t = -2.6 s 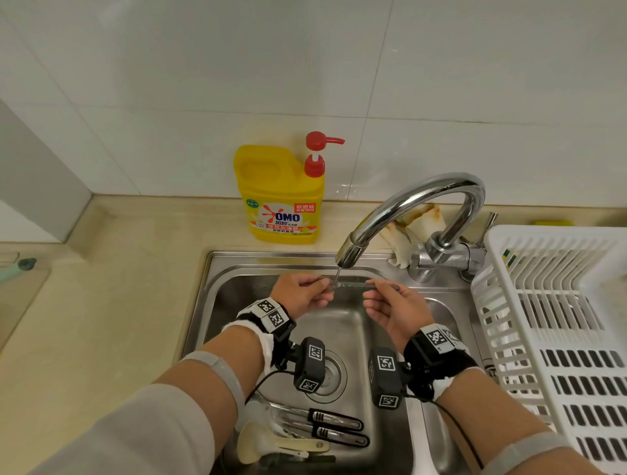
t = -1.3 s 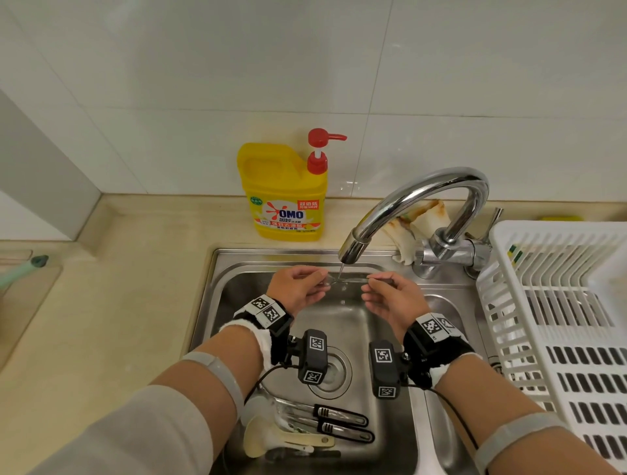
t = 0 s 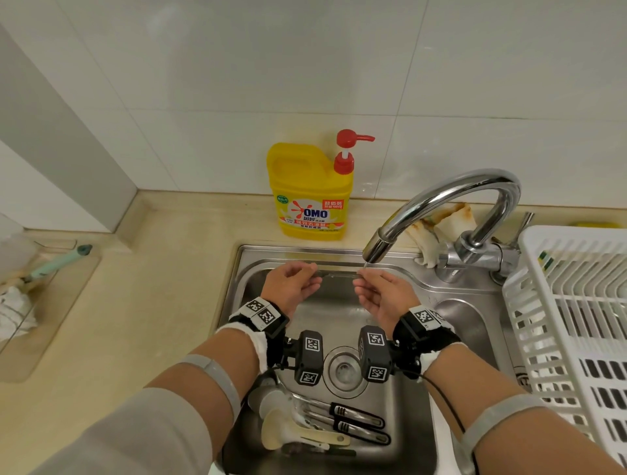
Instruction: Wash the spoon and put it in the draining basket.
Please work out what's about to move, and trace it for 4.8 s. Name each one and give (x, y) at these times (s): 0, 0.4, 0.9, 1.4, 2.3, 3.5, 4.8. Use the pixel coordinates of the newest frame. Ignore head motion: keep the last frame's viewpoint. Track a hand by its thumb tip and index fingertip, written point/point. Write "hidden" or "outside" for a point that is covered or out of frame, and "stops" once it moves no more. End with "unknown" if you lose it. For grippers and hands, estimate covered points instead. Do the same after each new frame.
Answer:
slim metal spoon: (343, 273) (378, 275) (395, 276) (366, 281) (458, 341) (607, 464) (590, 456)
left hand: (314, 267)/(314, 267) (346, 279)/(350, 274) (363, 281)/(366, 273) (332, 263)/(341, 268) (389, 304)/(393, 308) (502, 369)/(497, 372) (489, 368)/(494, 374)
right hand: (363, 272)/(357, 272) (387, 274)/(384, 272) (409, 272)/(400, 274) (378, 284)/(374, 281) (462, 326)/(460, 326) (598, 450)/(598, 446) (595, 444)/(597, 443)

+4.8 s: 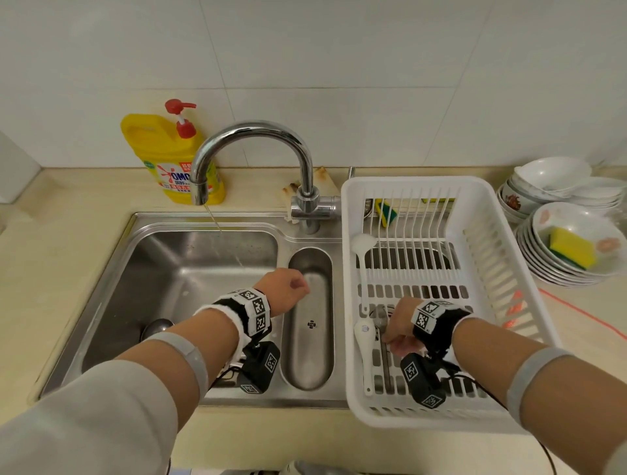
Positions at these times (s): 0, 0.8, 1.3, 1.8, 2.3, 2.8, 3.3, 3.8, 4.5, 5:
cream plastic soup spoon: (199, 375) (199, 375) (199, 375) (193, 368) (206, 313) (244, 251) (255, 236) (258, 232) stops
left hand: (307, 290)/(308, 293) (172, 301)/(180, 306) (136, 308)/(137, 311) (133, 290)/(138, 293) (170, 285)/(175, 282) (199, 256)/(210, 247) (221, 225)/(222, 231) (221, 242)/(227, 238) (223, 226)/(226, 232) (221, 230)/(220, 235)
right hand: (384, 342)/(393, 344) (218, 303)/(224, 304) (196, 367)/(203, 359) (199, 358)/(200, 355) (200, 301)/(199, 303) (235, 230)/(233, 233) (246, 217)/(240, 219) (249, 217)/(244, 217) stops

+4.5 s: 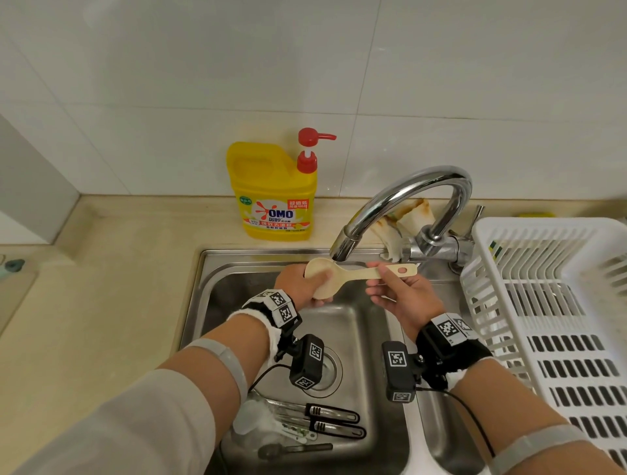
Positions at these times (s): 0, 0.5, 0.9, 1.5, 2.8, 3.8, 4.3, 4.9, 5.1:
cream plastic soup spoon: (354, 274) (354, 272) (355, 272) (359, 278) (363, 274) (364, 275) (320, 270) (302, 269) (308, 267)
left hand: (333, 273)/(329, 277) (330, 278)/(325, 282) (331, 290)/(329, 267) (329, 291)/(327, 274) (329, 266)/(333, 263) (343, 273)/(339, 266) (283, 258)/(287, 259) (259, 256)/(262, 258) (268, 262)/(267, 255)
right hand: (381, 267)/(369, 266) (383, 266)/(371, 264) (383, 267)/(371, 265) (384, 268)/(371, 269) (389, 271)/(381, 268) (390, 269)/(380, 264) (352, 267)/(349, 266) (335, 262)/(323, 265) (337, 260)/(329, 264)

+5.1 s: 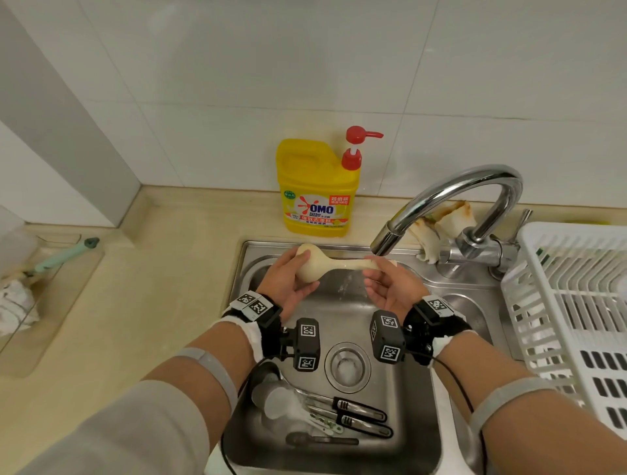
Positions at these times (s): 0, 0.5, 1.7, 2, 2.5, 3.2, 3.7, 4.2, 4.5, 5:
cream plastic soup spoon: (342, 263) (379, 269) (375, 274) (359, 266) (339, 267) (336, 273) (348, 271) (369, 297) (396, 316) (587, 305)
left hand: (308, 255)/(307, 248) (351, 291)/(345, 261) (344, 275)/(346, 262) (327, 264)/(329, 251) (312, 273)/(313, 258) (306, 265)/(309, 262) (325, 269)/(314, 260) (357, 291)/(355, 264) (373, 280)/(357, 275) (478, 318)/(479, 324)
right hand: (374, 256)/(366, 260) (413, 263)/(402, 257) (368, 273)/(371, 268) (362, 263)/(361, 264) (376, 264)/(376, 261) (374, 270)/(369, 264) (367, 266)/(371, 259) (369, 307)/(371, 304) (391, 318)/(403, 319) (591, 303)/(600, 309)

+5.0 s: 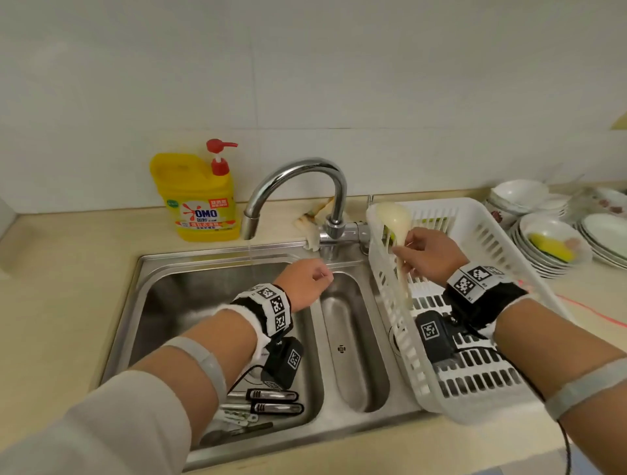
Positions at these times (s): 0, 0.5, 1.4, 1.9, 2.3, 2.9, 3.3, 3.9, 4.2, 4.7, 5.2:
cream plastic soup spoon: (401, 253) (423, 287) (419, 284) (405, 275) stops
white plastic spoon with patterned handle: (223, 416) (223, 416) (223, 416) (223, 416) (223, 416) (223, 416) (220, 416) (252, 318) (264, 286) (278, 264) (273, 267)
left hand: (329, 276)/(332, 281) (356, 288)/(353, 291) (349, 291)/(347, 293) (235, 333)/(238, 336) (172, 355)/(177, 352) (164, 346)/(167, 344) (162, 346)/(165, 345) (214, 330)/(223, 319) (234, 308)/(237, 298) (246, 280)/(251, 270) (244, 274)/(246, 272)
right hand: (395, 248)/(402, 252) (419, 283)/(425, 290) (414, 262)/(419, 262) (280, 324)/(276, 323) (235, 399)/(235, 396) (228, 409)/(230, 404) (219, 403)/(222, 397) (257, 313)/(260, 316) (274, 268)/(271, 272) (287, 242)/(281, 249) (282, 245)/(275, 251)

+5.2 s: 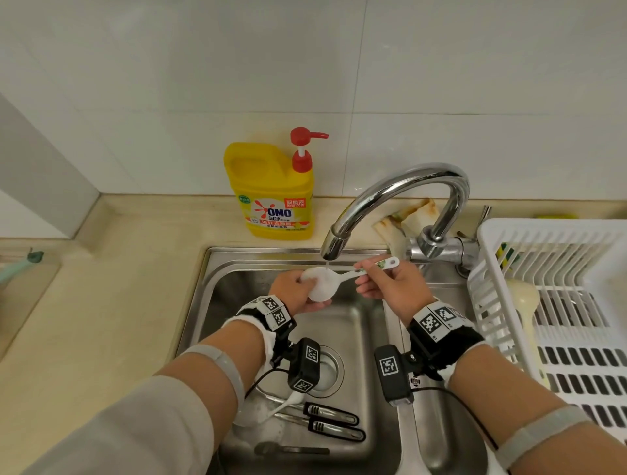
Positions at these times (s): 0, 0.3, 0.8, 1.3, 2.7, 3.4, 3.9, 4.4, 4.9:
white plastic spoon with patterned handle: (346, 276) (346, 271) (349, 270) (347, 278) (353, 279) (353, 269) (353, 273) (360, 270) (338, 269)
left hand: (315, 285)/(316, 281) (328, 291)/(326, 283) (337, 287)/(330, 276) (327, 287)/(324, 275) (332, 303)/(336, 284) (339, 292)/(337, 278) (330, 269)/(333, 270) (332, 262)/(336, 263) (310, 263)/(311, 259)
right hand: (367, 263)/(357, 269) (366, 264)/(356, 267) (370, 261)/(360, 265) (369, 263)/(358, 270) (377, 266)/(365, 272) (371, 258)/(364, 264) (377, 277)/(371, 272) (386, 267)/(380, 264) (365, 271)/(366, 270)

